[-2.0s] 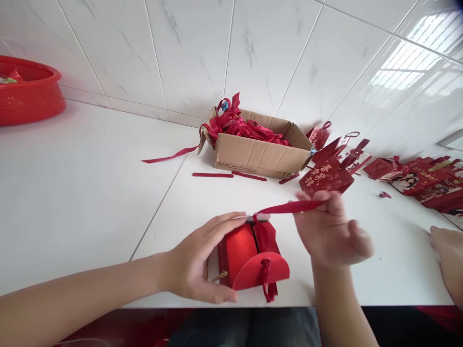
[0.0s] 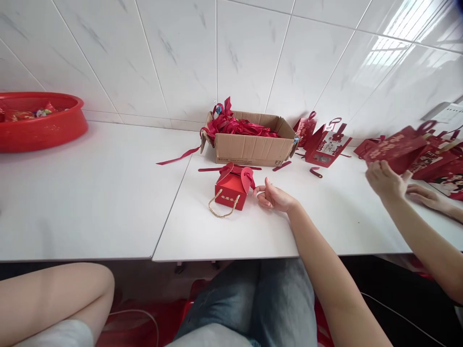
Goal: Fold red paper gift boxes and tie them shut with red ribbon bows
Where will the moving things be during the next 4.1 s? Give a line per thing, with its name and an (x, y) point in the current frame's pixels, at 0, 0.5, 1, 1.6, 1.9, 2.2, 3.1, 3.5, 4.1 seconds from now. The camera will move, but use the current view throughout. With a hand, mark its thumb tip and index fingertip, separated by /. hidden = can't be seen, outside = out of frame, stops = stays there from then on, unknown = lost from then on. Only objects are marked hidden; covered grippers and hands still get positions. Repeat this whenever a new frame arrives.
small red gift box with gold rope handles: (231, 189) (231, 189) (231, 189) (231, 189) (231, 189) (231, 189) (232, 188) (232, 180) (243, 178)
red satin ribbon: (245, 177) (245, 176) (246, 178) (241, 172) (240, 169) (241, 164) (228, 158) (229, 154) (235, 151)
right hand: (264, 177)/(252, 198) (263, 179)/(252, 197) (263, 178)/(248, 199) (262, 175)/(251, 176) (271, 169)/(263, 166) (270, 139)/(269, 143) (250, 184)/(255, 179) (264, 159)/(257, 164) (275, 125)/(272, 139)

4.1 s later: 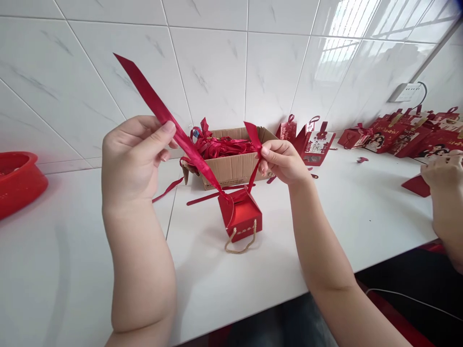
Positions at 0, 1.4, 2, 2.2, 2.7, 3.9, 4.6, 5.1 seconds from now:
small red gift box with gold rope handles: (240, 214) (245, 211) (240, 218) (243, 220) (246, 218) stops
red satin ribbon: (223, 190) (241, 183) (240, 186) (243, 189) (245, 189) (251, 158) (243, 152) (244, 152)
left hand: (177, 129)/(170, 129) (219, 129)/(217, 130) (228, 131)/(226, 135) (234, 137)/(232, 142) (235, 138)/(232, 140) (257, 145)/(251, 146) (247, 144)/(243, 145) (248, 146)/(243, 139)
right hand: (262, 149)/(262, 163) (262, 126)/(260, 135) (263, 124)/(262, 134) (266, 122)/(264, 132) (274, 118)/(271, 129) (260, 124)/(255, 132) (241, 166)/(241, 162) (238, 163)/(241, 167)

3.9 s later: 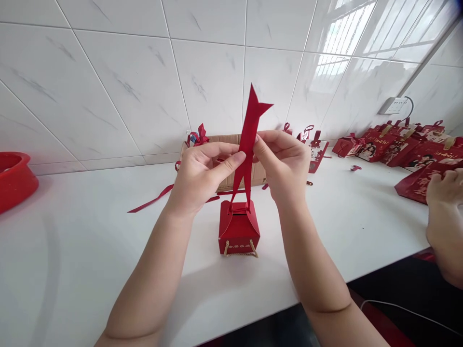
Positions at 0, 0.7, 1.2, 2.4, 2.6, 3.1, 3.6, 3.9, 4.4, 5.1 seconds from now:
red satin ribbon: (244, 166) (237, 160) (238, 160) (246, 170) (247, 170) (246, 170) (247, 172) (248, 172) (245, 171) (240, 184)
left hand: (249, 154)/(244, 154) (240, 152)/(237, 152) (242, 154)/(237, 147) (234, 175)/(241, 177) (239, 180)/(245, 179) (245, 188)/(236, 179) (245, 187)/(244, 185) (243, 183)/(239, 184) (236, 188)/(232, 167) (203, 171)/(204, 164)
right hand: (252, 134)/(249, 141) (234, 174)/(235, 169) (231, 170)/(234, 174) (245, 154)/(243, 163) (245, 156)/(243, 162) (247, 160)/(245, 159) (246, 166)/(245, 163) (248, 169)/(247, 168) (251, 165)/(250, 163) (269, 183)/(272, 182)

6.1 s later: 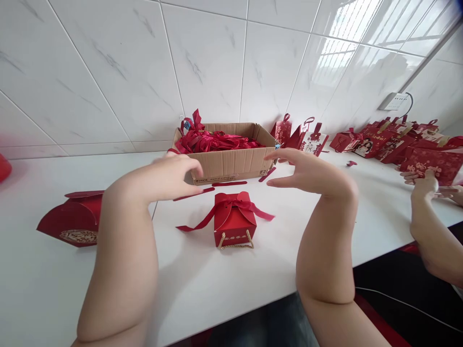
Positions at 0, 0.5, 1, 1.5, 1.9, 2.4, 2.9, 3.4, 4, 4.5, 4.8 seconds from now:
small red gift box with gold rope handles: (234, 220) (234, 220) (235, 221) (235, 219) (236, 214) (233, 204) stops
red satin ribbon: (234, 204) (235, 204) (235, 203) (234, 208) (235, 201) (233, 191) (232, 190) (236, 184) stops
left hand: (208, 192)/(205, 182) (227, 209)/(219, 209) (226, 207)/(220, 210) (215, 213)/(209, 213) (216, 204)/(208, 204) (215, 194)/(206, 195) (214, 197)/(205, 197) (234, 189)/(224, 188) (231, 180)/(218, 184) (232, 179)/(228, 186) (230, 174)/(235, 176)
right hand: (270, 184)/(263, 164) (245, 211)/(243, 199) (251, 207)/(246, 200) (255, 214)/(256, 209) (254, 207)/(259, 202) (252, 196)/(254, 194) (255, 200)/(255, 198) (239, 176)/(236, 179) (244, 185)/(243, 185) (234, 185)/(232, 183) (233, 185)/(236, 186)

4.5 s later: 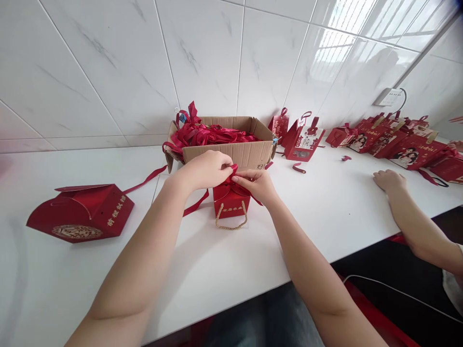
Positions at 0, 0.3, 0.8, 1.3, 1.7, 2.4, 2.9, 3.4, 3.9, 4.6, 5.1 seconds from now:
left hand: (230, 172)/(227, 179) (229, 168)/(233, 170) (236, 172)/(235, 163) (233, 167)/(231, 168) (226, 185)/(221, 184) (229, 181)/(223, 182) (237, 175)/(245, 171) (230, 162)/(228, 158) (235, 177)/(236, 176) (223, 182)/(236, 178) (239, 163)/(234, 164)
right hand: (232, 179)/(230, 177) (231, 178)/(234, 180) (233, 178)/(236, 181) (233, 180)/(235, 179) (234, 180)/(233, 180) (234, 183)/(235, 175) (237, 184)/(230, 188) (231, 182)/(231, 193) (233, 180)/(234, 192) (230, 184)/(232, 196) (229, 185)/(231, 197)

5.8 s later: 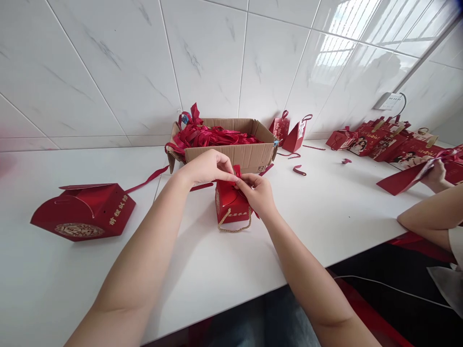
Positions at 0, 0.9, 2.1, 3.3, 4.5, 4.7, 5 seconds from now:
left hand: (240, 182)/(232, 179) (236, 179)/(233, 173) (238, 179)/(234, 171) (238, 176)/(238, 164) (227, 177)/(231, 177) (229, 177)/(234, 178) (236, 179)/(239, 182)
right hand: (235, 179)/(236, 181) (237, 178)/(237, 178) (237, 182)/(237, 177) (241, 177)/(240, 172) (231, 189)/(232, 172) (234, 188)/(234, 171) (245, 181)/(242, 169)

